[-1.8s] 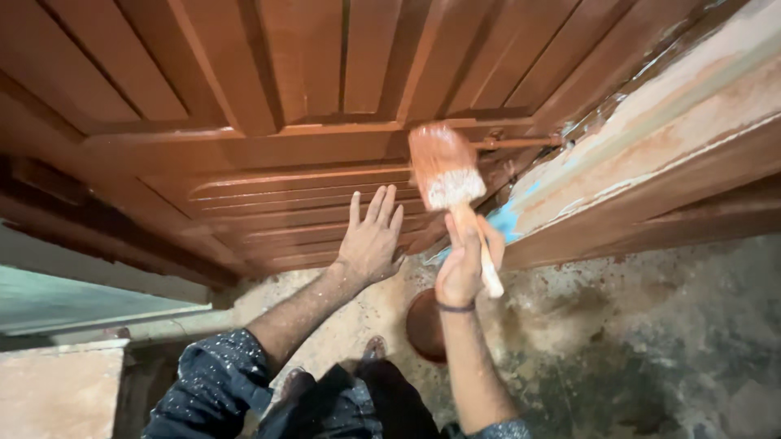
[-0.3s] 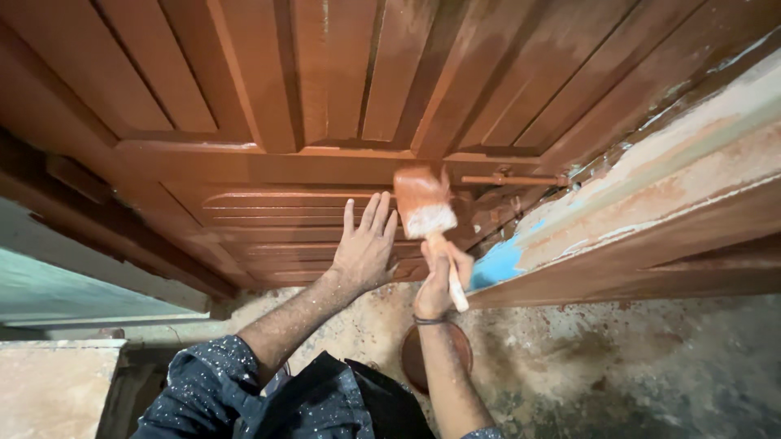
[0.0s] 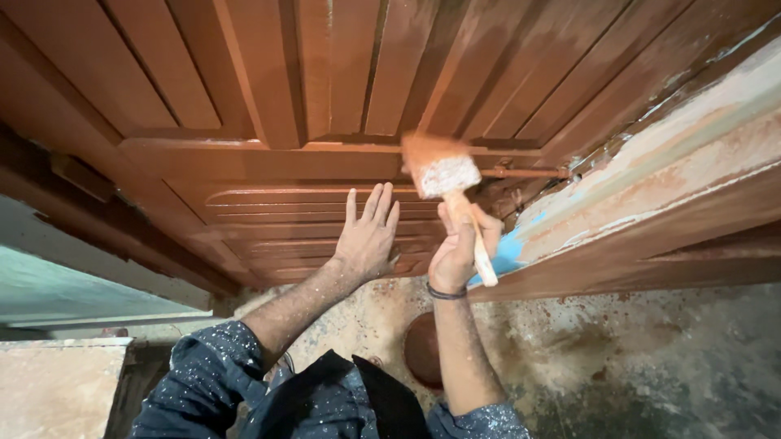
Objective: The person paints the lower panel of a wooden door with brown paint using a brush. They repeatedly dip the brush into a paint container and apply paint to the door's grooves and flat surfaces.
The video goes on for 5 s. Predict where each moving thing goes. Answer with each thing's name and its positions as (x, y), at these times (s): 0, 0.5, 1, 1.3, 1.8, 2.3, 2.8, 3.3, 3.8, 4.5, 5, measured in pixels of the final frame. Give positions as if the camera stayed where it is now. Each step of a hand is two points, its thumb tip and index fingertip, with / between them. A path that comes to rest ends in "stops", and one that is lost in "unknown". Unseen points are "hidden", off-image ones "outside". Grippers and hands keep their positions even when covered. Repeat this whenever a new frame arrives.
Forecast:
wide paintbrush with pale handle: (450, 188) (431, 203) (423, 221) (434, 196) (427, 200) (435, 201) (446, 196) (445, 203) (439, 215) (444, 188) (416, 191)
left hand: (395, 258)/(392, 203) (388, 262)/(382, 208) (384, 262)/(378, 206) (380, 263)/(375, 209) (375, 258)/(372, 204) (369, 263)/(366, 210) (383, 262)/(379, 209) (400, 262)/(394, 210) (413, 269)/(405, 215) (390, 260)/(386, 209) (367, 254)/(362, 202)
right hand: (466, 224)/(473, 216) (448, 229)/(453, 221) (439, 240)/(443, 233) (450, 233)/(456, 225) (442, 238)/(446, 229) (451, 240)/(454, 232) (462, 234)/(466, 225) (464, 231)/(466, 225) (459, 232)/(459, 225) (461, 230)/(465, 220) (437, 224)/(439, 217)

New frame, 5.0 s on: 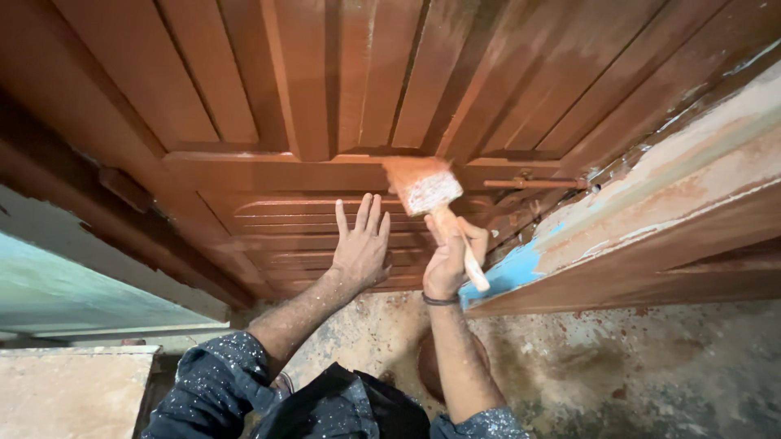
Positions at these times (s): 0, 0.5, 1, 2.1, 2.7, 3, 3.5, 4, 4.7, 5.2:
wide paintbrush with pale handle: (436, 202) (428, 215) (417, 221) (408, 222) (409, 215) (397, 238) (392, 225) (387, 213) (369, 241) (361, 227)
left hand: (387, 264)/(382, 213) (383, 265)/(377, 216) (378, 268)/(373, 220) (364, 275)/(358, 226) (361, 272)/(356, 223) (361, 275)/(356, 224) (357, 269)/(350, 219) (351, 271)/(342, 226) (337, 279)/(329, 230) (325, 283)/(319, 236)
right hand: (456, 235)/(458, 228) (451, 246)/(448, 235) (441, 249)/(438, 238) (429, 247)/(427, 237) (431, 247)/(430, 237) (417, 255)/(417, 247) (413, 248)/(411, 240) (408, 244)/(406, 233) (388, 255)/(386, 247) (379, 247)/(379, 240)

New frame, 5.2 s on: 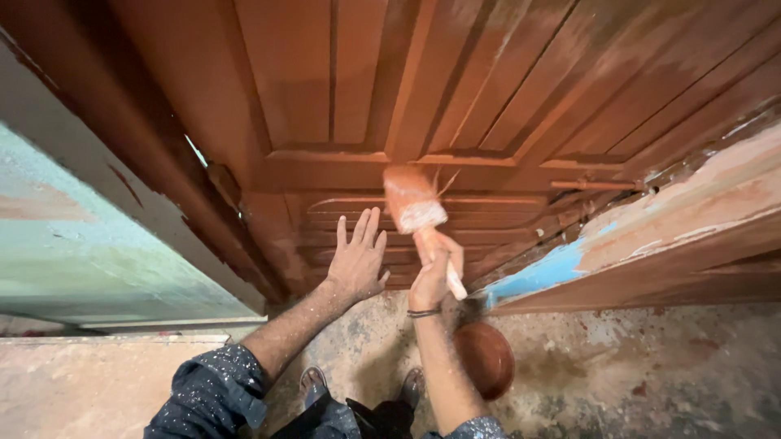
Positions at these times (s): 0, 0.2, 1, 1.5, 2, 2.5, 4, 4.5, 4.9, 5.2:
wide paintbrush with pale handle: (422, 224) (415, 225) (420, 203) (438, 207) (444, 202) (433, 209) (396, 220) (388, 223) (380, 234) (389, 204)
left hand: (385, 277)/(378, 232) (379, 279)/(373, 235) (369, 274)/(364, 230) (382, 275)/(376, 231) (393, 269)/(384, 227) (391, 269)/(377, 230) (360, 266)/(350, 225) (355, 265)/(344, 227) (347, 269)/(335, 231) (343, 269)/(332, 231)
right hand: (441, 244)/(440, 237) (434, 241)/(432, 233) (432, 242)/(435, 230) (451, 245)/(452, 234) (463, 237)/(463, 226) (453, 242)/(452, 231) (419, 244)/(417, 235) (412, 243)/(409, 234) (400, 246)/(398, 238) (408, 243)/(408, 231)

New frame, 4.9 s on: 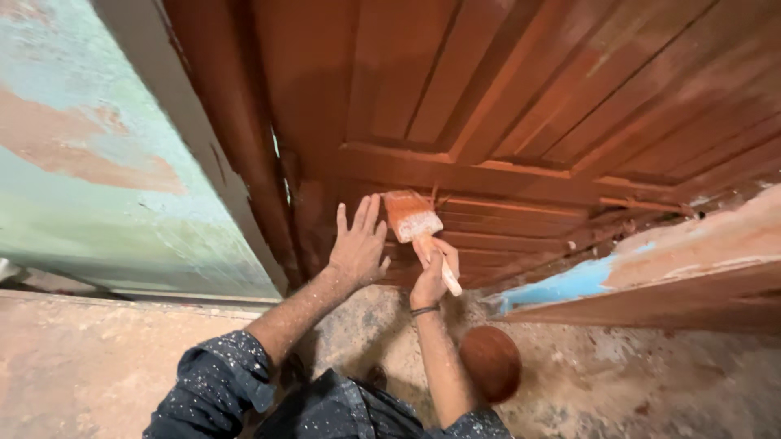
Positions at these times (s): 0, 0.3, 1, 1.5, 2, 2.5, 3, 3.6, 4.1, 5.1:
wide paintbrush with pale handle: (420, 232) (437, 204) (395, 233) (385, 225) (393, 221) (415, 220) (437, 228) (450, 231) (462, 239) (486, 238)
left hand: (385, 262)/(377, 224) (382, 261)/(374, 223) (366, 268)/(360, 230) (357, 265)/(349, 228) (357, 261)/(350, 225) (375, 258)/(369, 223) (399, 258)/(396, 219) (419, 256)/(416, 219) (431, 262)/(428, 224) (453, 262)/(449, 226)
right hand: (439, 245)/(437, 237) (452, 243)/(452, 231) (414, 245)/(411, 237) (405, 241)/(403, 232) (412, 238)/(410, 230) (433, 241)/(433, 231) (457, 248)/(456, 240) (471, 248)/(470, 240) (482, 256)/(478, 248) (506, 254)/(503, 246)

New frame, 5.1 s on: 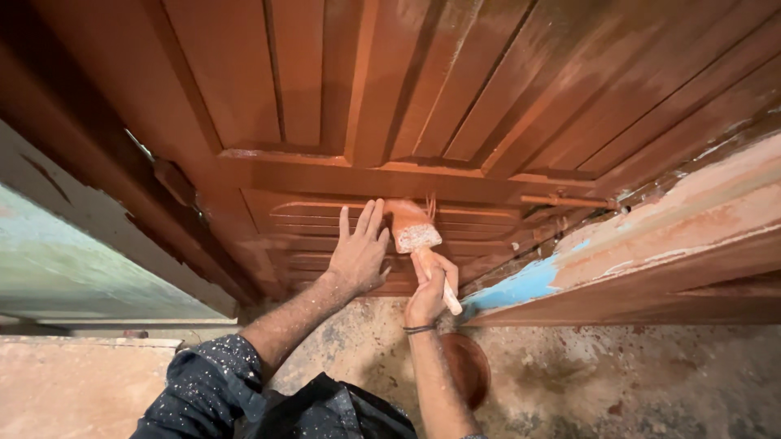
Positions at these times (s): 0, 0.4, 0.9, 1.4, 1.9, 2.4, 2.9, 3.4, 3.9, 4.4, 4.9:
wide paintbrush with pale handle: (419, 244) (441, 225) (455, 226) (461, 231) (487, 228) (512, 213) (513, 218) (522, 219) (514, 217) (529, 226) (552, 240)
left hand: (385, 271)/(380, 233) (392, 272)/(383, 235) (398, 269)/(392, 232) (404, 271)/(403, 234) (428, 271)/(428, 232) (445, 268)/(441, 229) (443, 268)/(441, 232) (444, 272)/(441, 236) (448, 270)/(446, 234) (462, 272)/(459, 239) (489, 275)/(490, 246)
right hand: (439, 260)/(437, 252) (459, 257)/(457, 248) (474, 260)/(473, 249) (478, 266)/(477, 255) (502, 265)/(502, 254) (530, 254)/(527, 243) (530, 257)/(526, 247) (537, 260)/(534, 249) (532, 255)/(529, 244) (545, 263)/(544, 252) (573, 273)/(572, 263)

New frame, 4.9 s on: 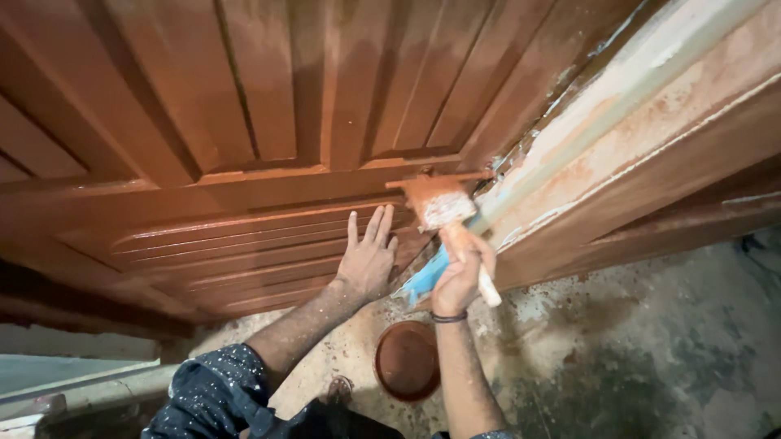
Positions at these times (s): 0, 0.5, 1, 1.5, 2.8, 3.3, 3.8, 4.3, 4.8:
wide paintbrush with pale handle: (447, 219) (462, 227) (476, 226) (484, 187) (469, 186) (463, 189) (452, 197) (430, 205) (417, 208)
left hand: (391, 268)/(389, 237) (421, 274)/(418, 240) (426, 278)/(421, 242) (426, 269)/(420, 235) (410, 265)/(407, 232) (407, 262)/(402, 228) (392, 256)/(390, 223) (379, 256)/(373, 215) (364, 261)/(359, 222)
right hand: (470, 250)/(469, 239) (485, 253)/(483, 244) (500, 253)/(498, 244) (489, 191)/(493, 183) (491, 201)/(491, 197) (482, 213)/(485, 208) (470, 228)/(473, 224) (449, 234)/(451, 227) (437, 234)/(437, 229)

